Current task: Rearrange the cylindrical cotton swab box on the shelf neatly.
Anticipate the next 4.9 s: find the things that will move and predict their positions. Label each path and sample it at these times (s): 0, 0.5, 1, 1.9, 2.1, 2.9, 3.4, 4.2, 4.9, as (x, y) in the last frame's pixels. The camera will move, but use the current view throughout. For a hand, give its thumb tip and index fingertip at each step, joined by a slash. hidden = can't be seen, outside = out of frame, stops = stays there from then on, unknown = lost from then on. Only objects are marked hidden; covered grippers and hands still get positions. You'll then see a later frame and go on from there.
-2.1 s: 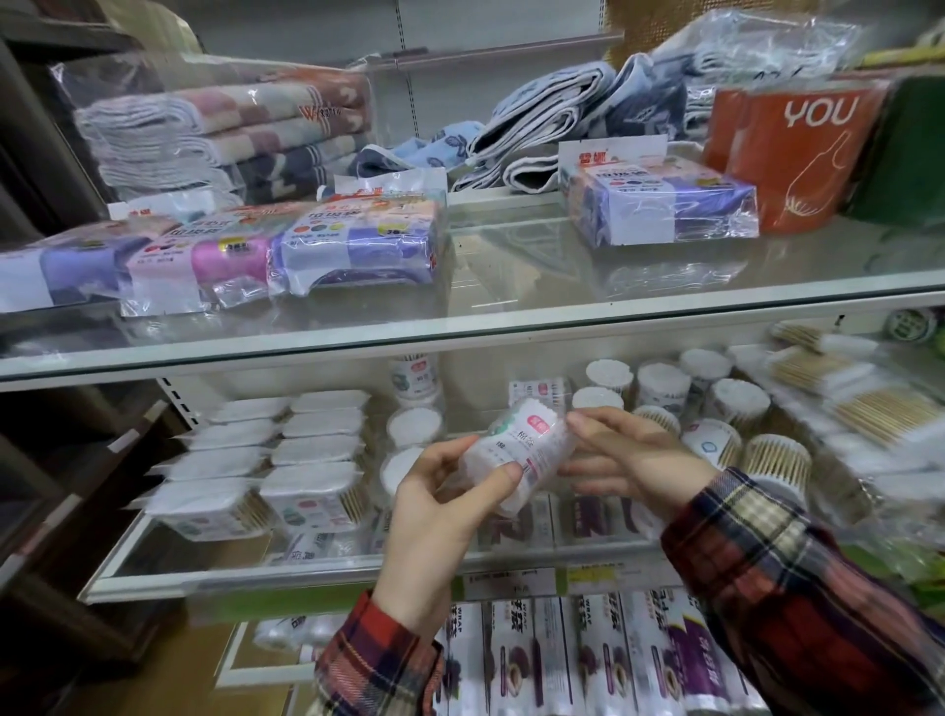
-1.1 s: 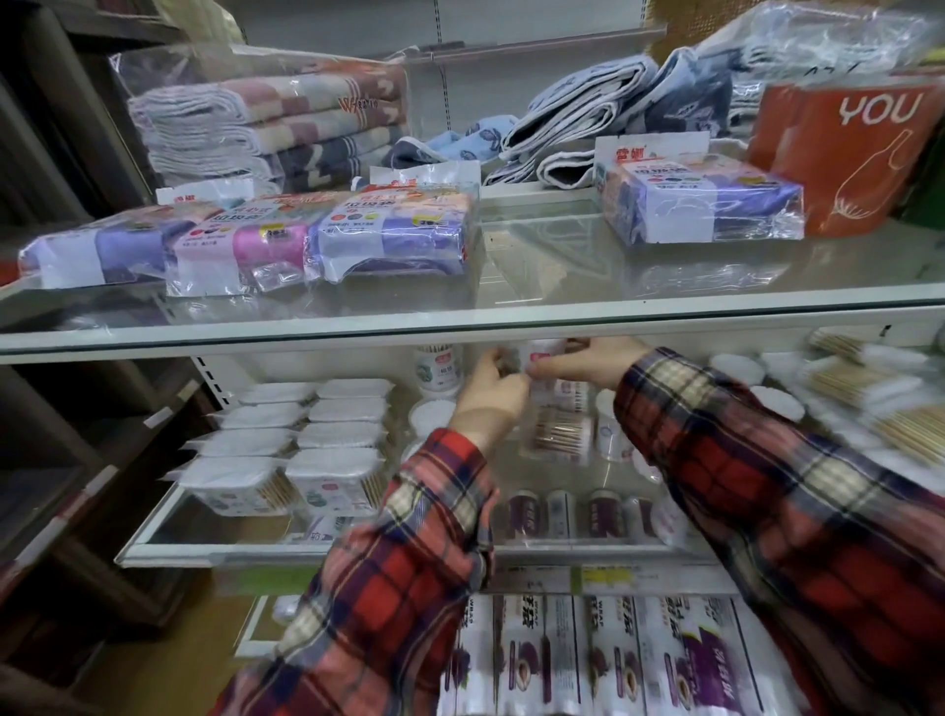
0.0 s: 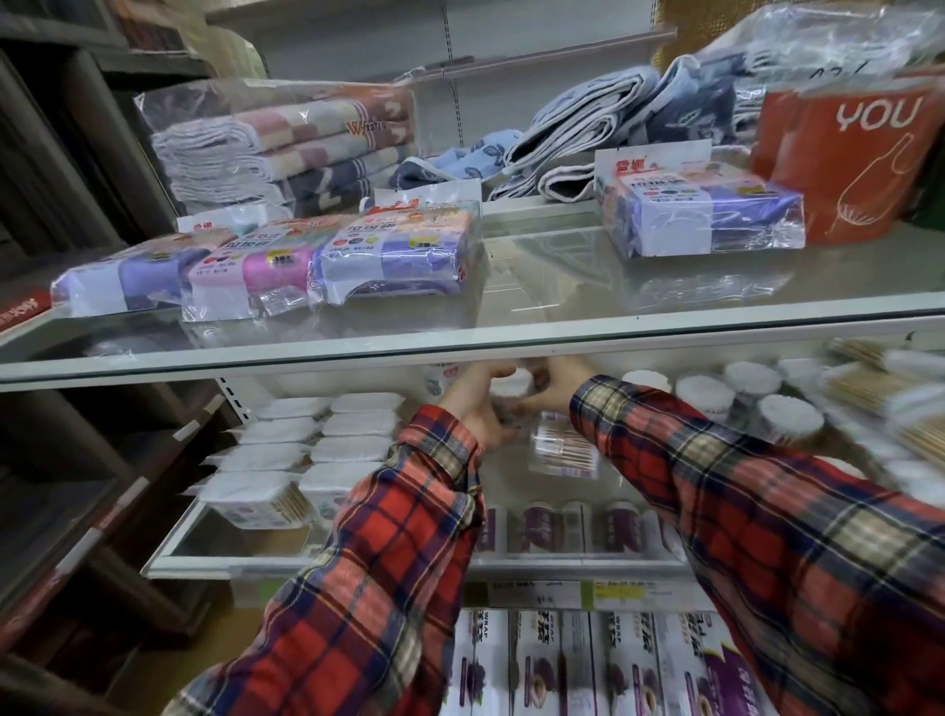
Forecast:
cylindrical cotton swab box: (564, 450) (564, 450) (564, 450) (543, 427) (544, 424) (554, 479) (572, 472) (554, 484) (574, 498)
left hand: (521, 377)/(517, 381) (519, 382)/(519, 391) (522, 373)/(519, 382) (500, 403)/(501, 385) (499, 384)/(507, 383) (563, 499)/(545, 465) (526, 480)/(539, 481) (549, 524)/(526, 465) (548, 557)/(542, 445)

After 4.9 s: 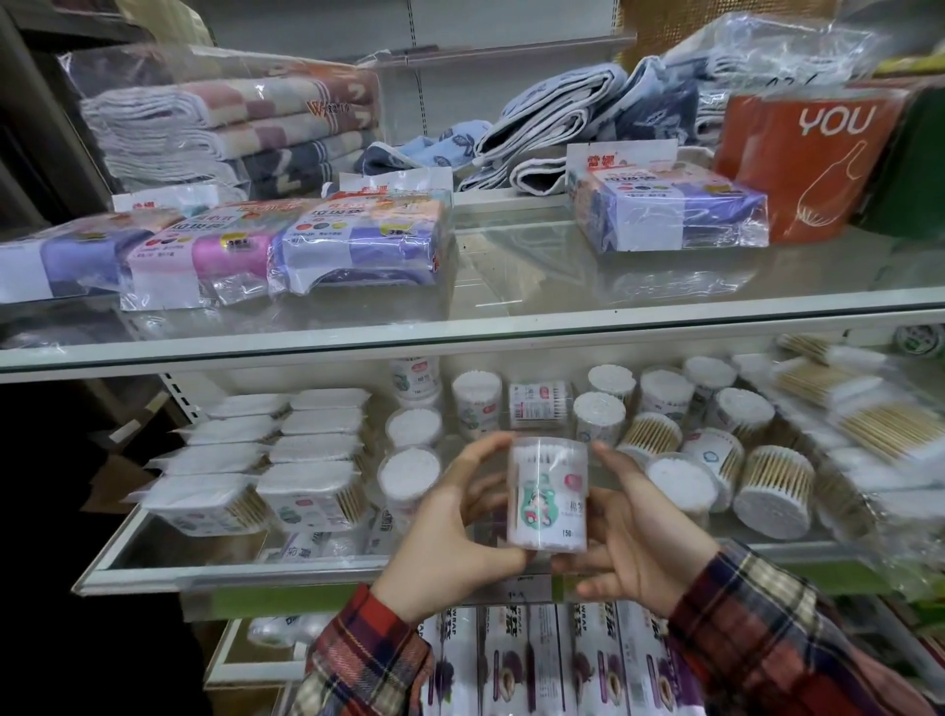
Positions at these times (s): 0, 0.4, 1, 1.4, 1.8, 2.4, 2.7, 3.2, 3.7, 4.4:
cylindrical cotton swab box: (546, 493) (546, 492) (517, 459) (495, 453) (485, 445) (475, 439) stops
cylindrical cotton swab box: (682, 489) (682, 489) (682, 489) (682, 489) (682, 489) (682, 489) (682, 489) (682, 489) (682, 489) (712, 500)
left hand: (520, 553)/(515, 440) (532, 544)/(518, 429) (521, 502)/(499, 455) (508, 510)/(491, 458) (514, 483)/(469, 449) (528, 485)/(468, 449) (532, 483)/(469, 447) (531, 483)/(465, 445) (598, 503)/(585, 463) (693, 542)/(658, 478)
right hand: (593, 445)/(536, 496) (577, 441)/(532, 482) (527, 432)/(523, 446) (498, 432)/(513, 443) (495, 434)/(496, 436) (485, 433)/(484, 435) (478, 432)/(483, 433) (485, 433)/(493, 434) (640, 441)/(644, 422) (665, 523)/(692, 460)

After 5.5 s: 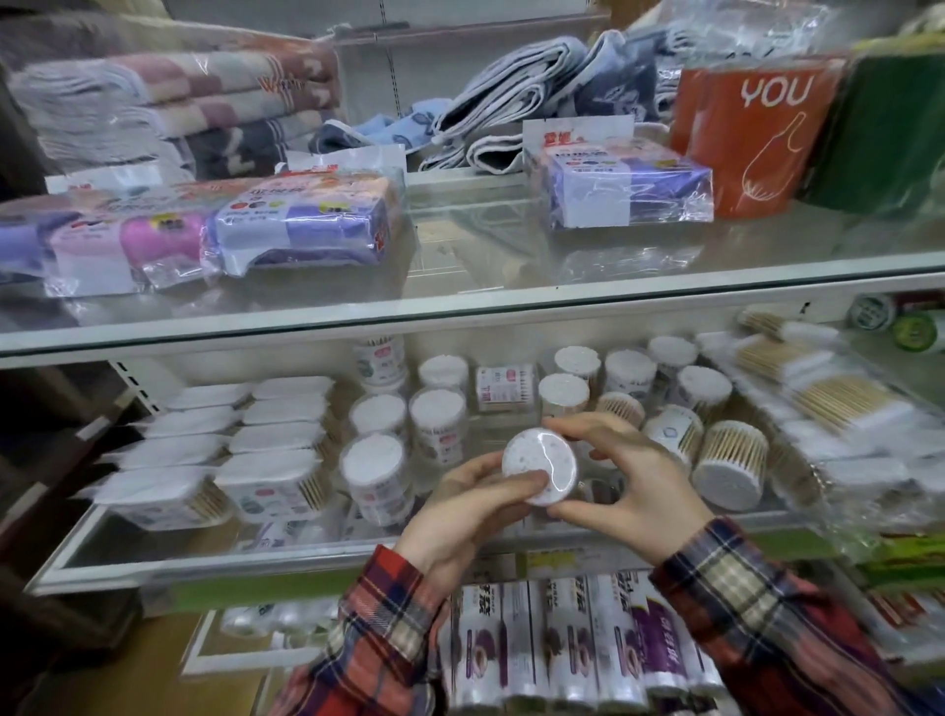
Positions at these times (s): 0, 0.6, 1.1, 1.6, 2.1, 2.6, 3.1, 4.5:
cylindrical cotton swab box: (539, 466) (548, 454) (542, 461) (526, 459) (501, 461) (499, 455) (493, 451) (495, 447)
left hand: (545, 489)/(536, 463) (543, 518)/(519, 420) (541, 526)/(517, 423) (509, 461)/(495, 421) (497, 463)/(484, 439) (510, 473)/(493, 438) (491, 461)/(473, 428) (481, 497)/(486, 436)
right hand: (542, 506)/(540, 420) (585, 445)/(548, 456) (573, 456)/(529, 466) (537, 470)/(553, 436) (496, 478)/(532, 439) (492, 490)/(524, 440) (482, 493)/(517, 435) (498, 482)/(528, 427)

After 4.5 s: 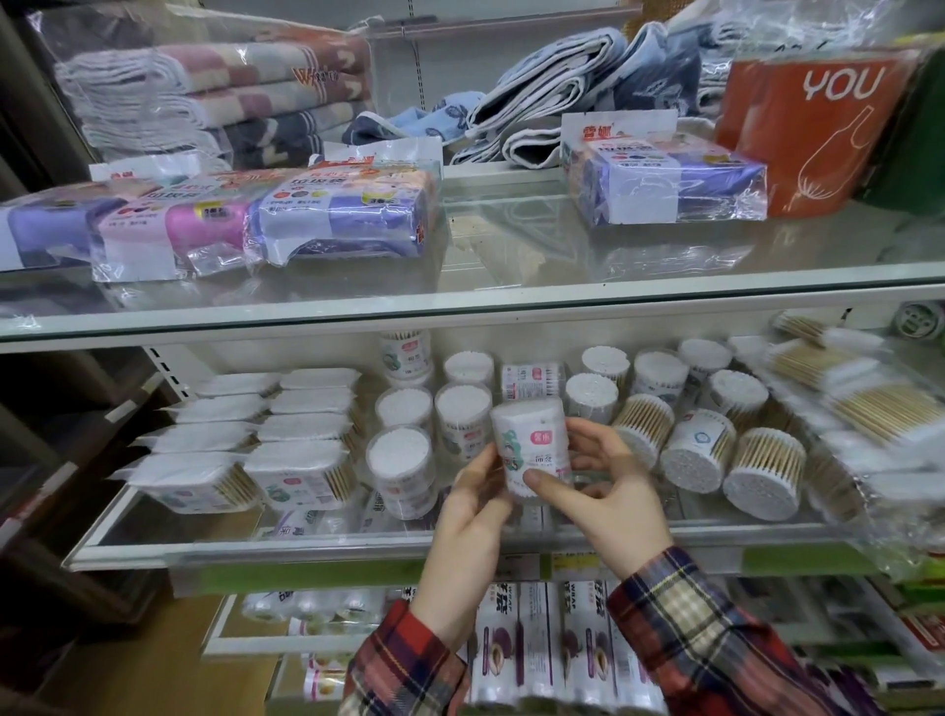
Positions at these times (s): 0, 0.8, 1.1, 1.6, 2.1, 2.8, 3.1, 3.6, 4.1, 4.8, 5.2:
cylindrical cotton swab box: (532, 446) (487, 469) (468, 472) (453, 467) (455, 460) stops
cylindrical cotton swab box: (532, 381) (532, 381) (532, 381) (532, 381) (532, 381) (523, 369) (536, 330) (570, 397) (547, 444) (556, 457) (563, 480)
left hand: (507, 495)/(514, 434) (498, 519)/(502, 475) (491, 523)/(484, 477) (496, 512)/(475, 487) (495, 533)/(492, 507) (522, 556)/(541, 546) (520, 519)/(542, 509) (518, 425)/(521, 403) (572, 451)/(543, 403) (564, 501)/(527, 411) (525, 492)/(526, 450)
right hand: (525, 481)/(557, 426) (493, 512)/(510, 447) (479, 511)/(495, 451) (466, 501)/(483, 440) (518, 448)/(517, 406) (518, 383)/(521, 349) (521, 342)/(547, 343) (539, 415)/(598, 365) (537, 504)/(574, 423) (602, 445)/(552, 440) (570, 463)/(556, 445)

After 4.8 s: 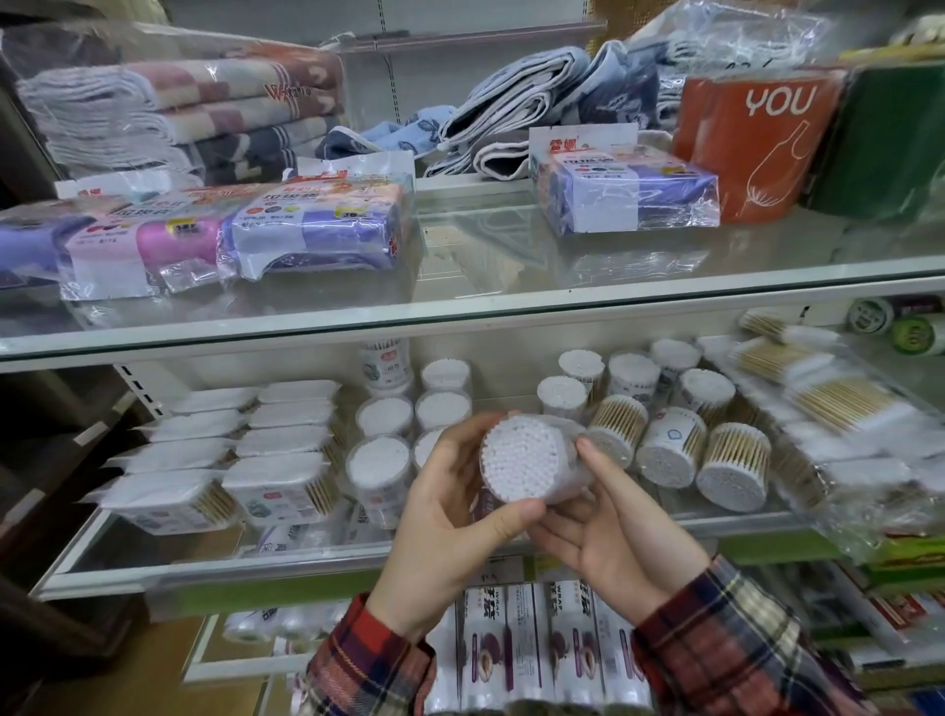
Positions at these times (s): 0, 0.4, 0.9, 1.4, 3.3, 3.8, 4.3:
cylindrical cotton swab box: (533, 459) (541, 481) (534, 494) (526, 474) (501, 370) (496, 385) (495, 386)
left hand: (541, 501)/(504, 415) (503, 494)/(503, 453) (546, 559)/(534, 411) (524, 539)/(498, 409) unknown
right hand: (576, 445)/(529, 442) (546, 464)/(534, 447) (526, 507)/(528, 437) (577, 453)/(556, 417) (506, 406)/(517, 359) (505, 408)/(521, 364) (495, 401)/(521, 353)

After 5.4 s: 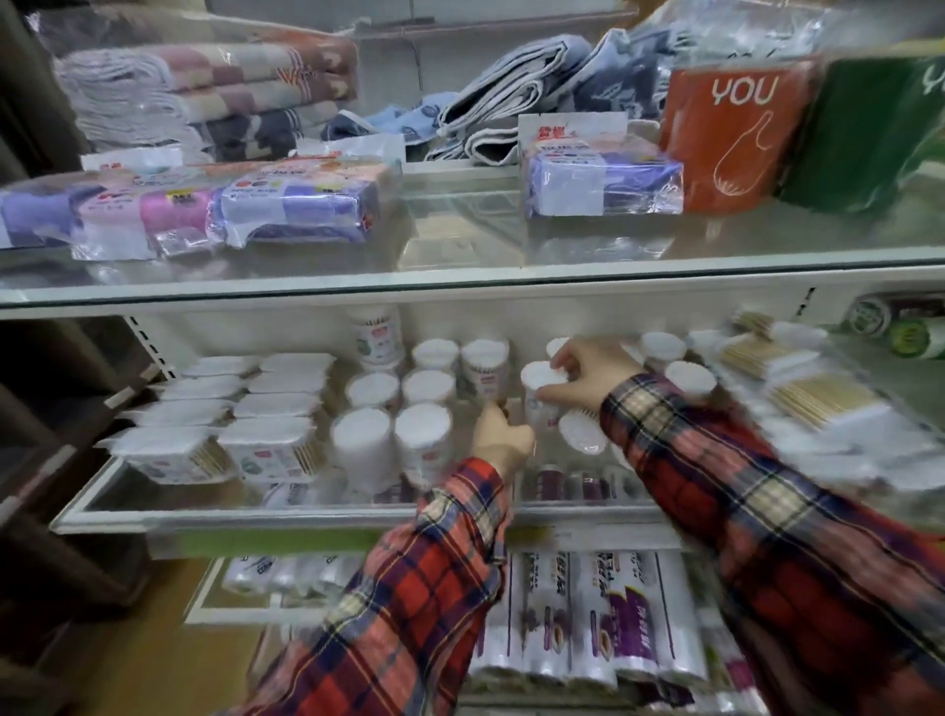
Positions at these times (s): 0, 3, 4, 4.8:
cylindrical cotton swab box: hidden (612, 349) (573, 435) (581, 435)
left hand: (524, 432)/(511, 404) (578, 364)/(595, 364) (557, 404)/(540, 425) (597, 494)/(543, 411)
right hand: (534, 394)/(550, 366) (636, 331)/(650, 308) (590, 462)/(579, 403) (605, 409)/(566, 433)

